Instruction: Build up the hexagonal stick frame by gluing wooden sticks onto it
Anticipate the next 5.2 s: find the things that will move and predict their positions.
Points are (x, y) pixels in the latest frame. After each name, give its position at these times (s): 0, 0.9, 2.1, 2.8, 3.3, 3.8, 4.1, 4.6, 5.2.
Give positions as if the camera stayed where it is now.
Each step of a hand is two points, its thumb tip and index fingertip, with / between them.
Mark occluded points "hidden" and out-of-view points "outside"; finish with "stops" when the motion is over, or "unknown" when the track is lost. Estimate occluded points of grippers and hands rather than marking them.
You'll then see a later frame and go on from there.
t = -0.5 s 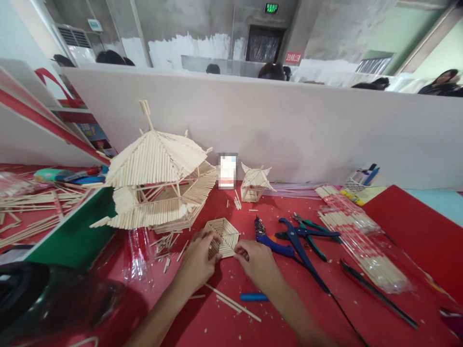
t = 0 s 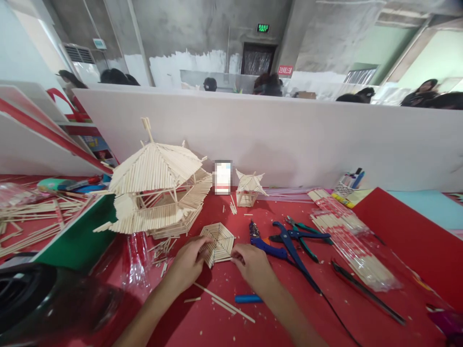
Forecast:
blue hot glue gun: (259, 242) (258, 242) (259, 247) (241, 263) (243, 262) (243, 266) (244, 266) (244, 266) (253, 264)
left hand: (205, 250)/(215, 243) (222, 240)/(222, 244) (218, 233)/(218, 237) stops
right hand: (237, 257)/(231, 260) (266, 250)/(261, 236) (254, 246)/(252, 258) (233, 263)/(242, 272) (235, 262)/(243, 272) (234, 267)/(244, 274) (233, 268)/(245, 274) (236, 268)/(248, 274) (243, 264)/(255, 271)

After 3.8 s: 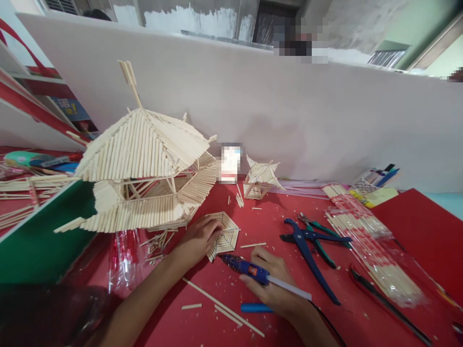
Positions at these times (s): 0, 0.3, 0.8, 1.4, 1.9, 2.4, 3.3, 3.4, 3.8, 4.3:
blue hot glue gun: (250, 269) (251, 269) (252, 269) (263, 268) (268, 267) (260, 270) (267, 268) (267, 267) (266, 270) (270, 257)
right hand: (240, 272)/(251, 279) (240, 272)/(252, 278) (243, 273)/(255, 278) (252, 270)/(263, 276) (259, 268)/(268, 274) (251, 273)/(261, 276) (257, 270)/(267, 274) (257, 269)/(267, 273) (256, 270)/(263, 278) (274, 254)/(260, 261)

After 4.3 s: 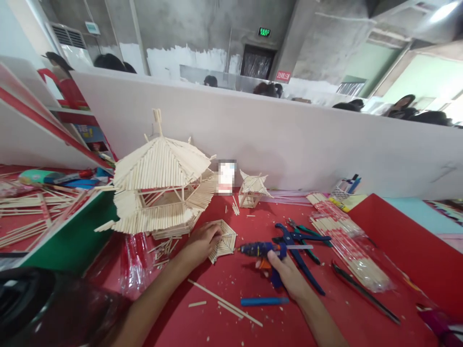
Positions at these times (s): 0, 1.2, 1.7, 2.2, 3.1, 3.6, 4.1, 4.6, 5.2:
blue hot glue gun: (265, 253) (266, 223) stops
left hand: (221, 235)/(222, 238) (215, 247)/(219, 253) (212, 255)/(220, 260) unknown
right hand: (267, 249)/(257, 259) (268, 235)/(270, 237) (246, 250)/(242, 240) (235, 252)/(231, 255) (238, 255)/(233, 259) (235, 254)/(232, 259) (238, 254)/(235, 255) (237, 255)/(235, 256) (234, 256)/(234, 254)

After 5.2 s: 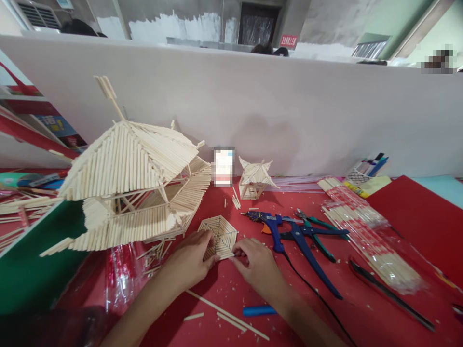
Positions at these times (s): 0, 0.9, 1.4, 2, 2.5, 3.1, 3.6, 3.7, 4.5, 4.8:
hexagonal stick frame: (218, 238) (218, 238) (218, 238) (218, 238) (218, 238) (219, 239) (235, 244) (238, 242) (235, 238) (231, 236)
short wooden stick: (226, 256) (226, 256) (226, 256) (224, 256) (223, 257) (229, 258) (245, 270) (248, 267) (244, 263) (237, 262)
left hand: (215, 255)/(213, 249) (215, 253)/(212, 247) (214, 253)/(211, 248) (195, 247)/(193, 258) (174, 254)/(181, 262) (207, 241)/(200, 231) (222, 244)/(219, 238) (218, 238)/(216, 236) (219, 241)/(216, 231) (221, 241)/(218, 226)
right hand: (234, 257)/(233, 256) (233, 257)/(231, 254) (232, 256)/(229, 252) (232, 257)/(229, 251) (235, 254)/(230, 245) (245, 244)/(242, 236) (249, 242)/(247, 237) (251, 241)/(249, 236) (252, 236)/(248, 231) (247, 240)/(246, 229)

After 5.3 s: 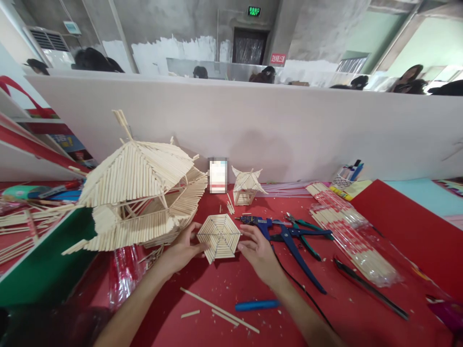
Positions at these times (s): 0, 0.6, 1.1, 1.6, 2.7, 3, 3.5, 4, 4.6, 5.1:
short wooden stick: hidden (240, 250) (242, 253) (243, 254) (228, 250) (224, 252) (222, 259) stops
left hand: (213, 241)/(206, 230) (196, 255)/(199, 236) (205, 262)/(218, 244) (200, 254)/(212, 238) (208, 249)/(208, 257) (208, 254)/(208, 260) (208, 256)/(206, 257) (210, 257)/(208, 257) (206, 254)/(207, 257) (213, 255)/(211, 257)
right hand: (237, 245)/(241, 229) (242, 250)/(233, 236) (254, 253)/(245, 254) (251, 253)/(244, 255) (236, 251)/(233, 254) (235, 252)/(229, 256) (235, 255)/(232, 261) stops

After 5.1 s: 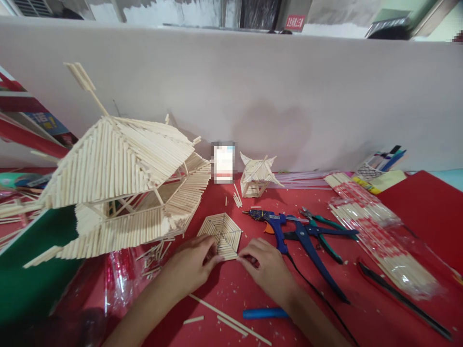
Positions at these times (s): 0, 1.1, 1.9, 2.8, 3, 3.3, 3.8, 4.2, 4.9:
blue marker pen: (265, 313) (265, 313) (265, 313) (282, 238) (269, 225) (264, 228) (263, 269) stops
left hand: (218, 255)/(215, 257) (223, 257)/(230, 244) stops
right hand: (241, 255)/(240, 262) (239, 256)/(239, 260) (245, 255)/(239, 256) (283, 253)/(272, 254) (266, 234)/(258, 236) (259, 237)/(251, 232) (246, 263)/(248, 266) stops

